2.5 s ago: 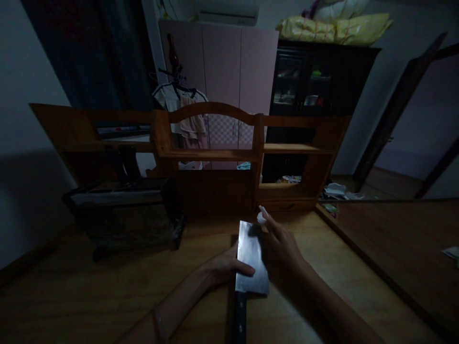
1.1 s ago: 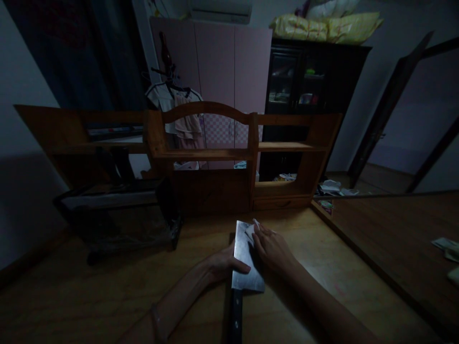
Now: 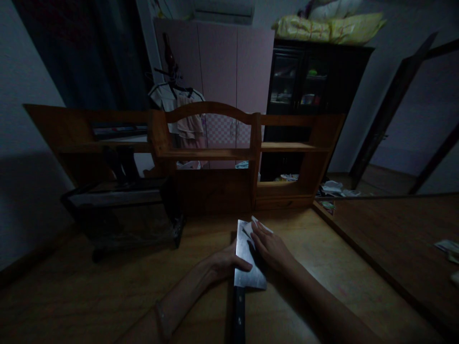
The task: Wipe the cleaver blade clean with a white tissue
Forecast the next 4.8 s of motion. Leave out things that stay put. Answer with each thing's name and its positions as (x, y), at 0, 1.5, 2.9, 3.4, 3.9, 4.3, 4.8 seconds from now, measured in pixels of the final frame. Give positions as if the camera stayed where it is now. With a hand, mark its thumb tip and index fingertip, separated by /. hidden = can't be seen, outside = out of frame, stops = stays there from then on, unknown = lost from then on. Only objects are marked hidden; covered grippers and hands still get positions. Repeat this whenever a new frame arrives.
white tissue: (252, 227) (257, 227) (264, 220) (269, 222) (277, 218) (243, 236) (249, 227)
left hand: (251, 272)/(257, 239) (252, 270)/(255, 238) (255, 269)/(258, 243) (256, 271)/(260, 246) (256, 271)/(259, 245) (256, 274)/(260, 261) (254, 265)/(257, 240)
right hand: (253, 237)/(250, 222) (262, 227)/(257, 229) (267, 219)/(260, 218) (270, 216)/(262, 218) (285, 210)/(276, 211) (248, 239)/(238, 225) (254, 233)/(248, 217)

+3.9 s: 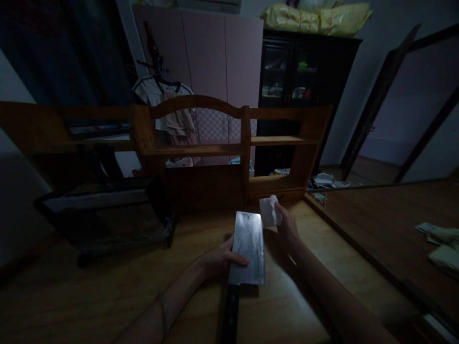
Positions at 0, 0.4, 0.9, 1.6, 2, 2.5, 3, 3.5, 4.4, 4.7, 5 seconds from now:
white tissue: (270, 211) (236, 231) (241, 222) (232, 233) (243, 222) (233, 233) (243, 229) (236, 230) (245, 223) (228, 235) (241, 222)
left hand: (248, 265)/(252, 239) (249, 267)/(253, 254) (247, 259)/(250, 234) (245, 259)/(248, 246) (245, 258)/(250, 236) (247, 260)/(250, 242) (247, 261)/(248, 230) (247, 264)/(250, 237) (247, 264)/(252, 236) (244, 262)/(249, 248) (247, 260)/(249, 232)
right hand: (276, 203)/(268, 205) (241, 234)/(231, 221) (246, 227)/(240, 212) (240, 240)/(231, 223) (249, 231)/(241, 216) (242, 241)/(228, 227) (249, 236)/(237, 228) (244, 235)/(230, 221) (249, 232)/(241, 218) (237, 244)/(222, 231) (251, 231)/(237, 216)

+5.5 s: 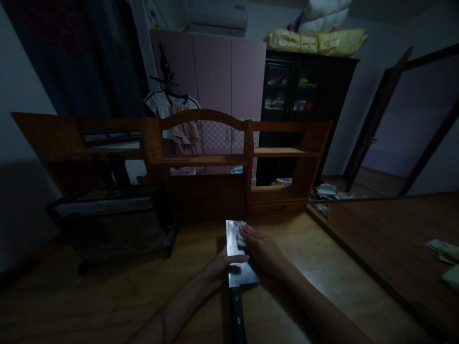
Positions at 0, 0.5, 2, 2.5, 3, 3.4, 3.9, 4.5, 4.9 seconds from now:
white tissue: (242, 236) (233, 243) (247, 238) (250, 235) (252, 234) (251, 234) (251, 234) (251, 235) (246, 234)
left hand: (248, 258)/(247, 239) (228, 230)/(245, 231) (240, 239)/(245, 241) (250, 257)/(245, 238) stops
right hand: (250, 245)/(238, 230) (240, 250)/(230, 234) (249, 233)/(247, 236) (251, 232)/(251, 236) (253, 231)/(249, 235) (254, 234)/(250, 236) (252, 235)/(249, 232) (252, 231)/(250, 237) (247, 239)/(245, 230)

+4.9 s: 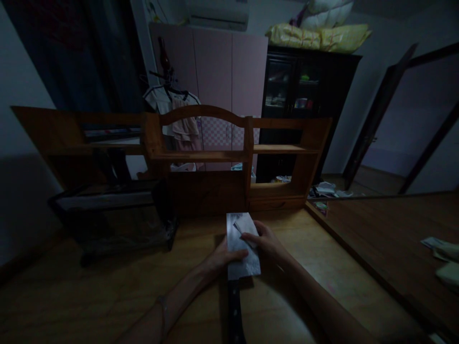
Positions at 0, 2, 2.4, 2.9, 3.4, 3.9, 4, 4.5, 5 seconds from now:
steel cleaver with black handle: (242, 267) (237, 272) (233, 268) (234, 263) (233, 262) (234, 263) (234, 262) (233, 267) (236, 267)
white tissue: (245, 229) (235, 254) (236, 243) (233, 221) (231, 225) (231, 228) (233, 225) (223, 237) (234, 226)
left hand: (248, 252)/(245, 232) (249, 246)/(247, 231) (234, 236)/(237, 228) (237, 257)/(238, 227) (236, 257)/(238, 228) (237, 258)/(240, 232) (236, 258)/(237, 225) (239, 260)/(242, 241) (239, 257)/(240, 230)
right hand: (246, 234)/(244, 226) (226, 266)/(219, 234) (239, 245)/(230, 236) (242, 231)/(237, 218) (240, 236)/(233, 223) (239, 238)/(232, 225) (241, 234)/(236, 220) (235, 245)/(223, 233) (242, 235)/(235, 220)

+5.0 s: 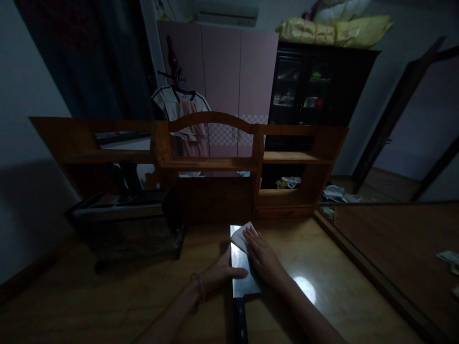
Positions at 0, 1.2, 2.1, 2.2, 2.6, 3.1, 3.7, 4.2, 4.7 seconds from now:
white tissue: (242, 238) (233, 249) (233, 245) (231, 246) (240, 254) (252, 259) (236, 252) (236, 247) (240, 247)
left hand: (248, 273)/(248, 242) (247, 274)/(251, 253) (247, 275)/(251, 251) (247, 275)/(250, 249) (247, 275)/(250, 247) (247, 275)/(249, 246) (247, 275)/(250, 249) (247, 274)/(250, 250) (247, 275)/(250, 246)
right hand: (251, 248)/(244, 231) (246, 261)/(233, 244) (242, 255)/(235, 236) (241, 259)/(231, 242) (252, 263)/(238, 253) (261, 260)/(250, 258) (249, 262)/(235, 244) (248, 258)/(236, 240) (250, 259)/(240, 243)

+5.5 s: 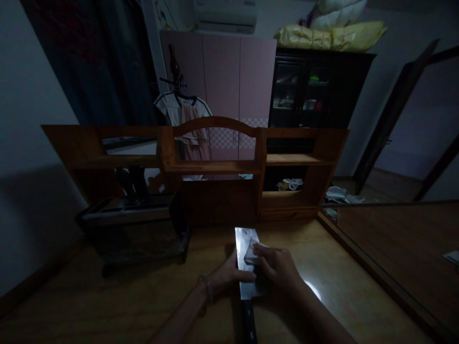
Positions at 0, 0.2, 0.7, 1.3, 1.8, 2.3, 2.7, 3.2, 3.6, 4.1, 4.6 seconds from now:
white tissue: (252, 253) (252, 250) (241, 258) (242, 269) (246, 278) (263, 233) (247, 243) (243, 253) (243, 250) (249, 248) (248, 247)
left hand: (255, 280)/(255, 248) (255, 278)/(256, 248) (255, 281)/(256, 255) (236, 240)/(256, 254) (240, 243)/(255, 260) (243, 241)/(260, 247) (239, 239)/(260, 249) (236, 239)/(258, 254) (234, 240)/(257, 250) (236, 240)/(260, 245) (235, 240)/(259, 246)
right hand: (260, 259)/(251, 251) (261, 255)/(253, 244) (255, 272)/(239, 257) (257, 275)/(242, 267) (257, 276)/(246, 278) (275, 240)/(266, 231) (253, 260)/(243, 246) (252, 270)/(238, 257) (250, 261)/(245, 241) (247, 268)/(251, 236) (253, 256)/(246, 247)

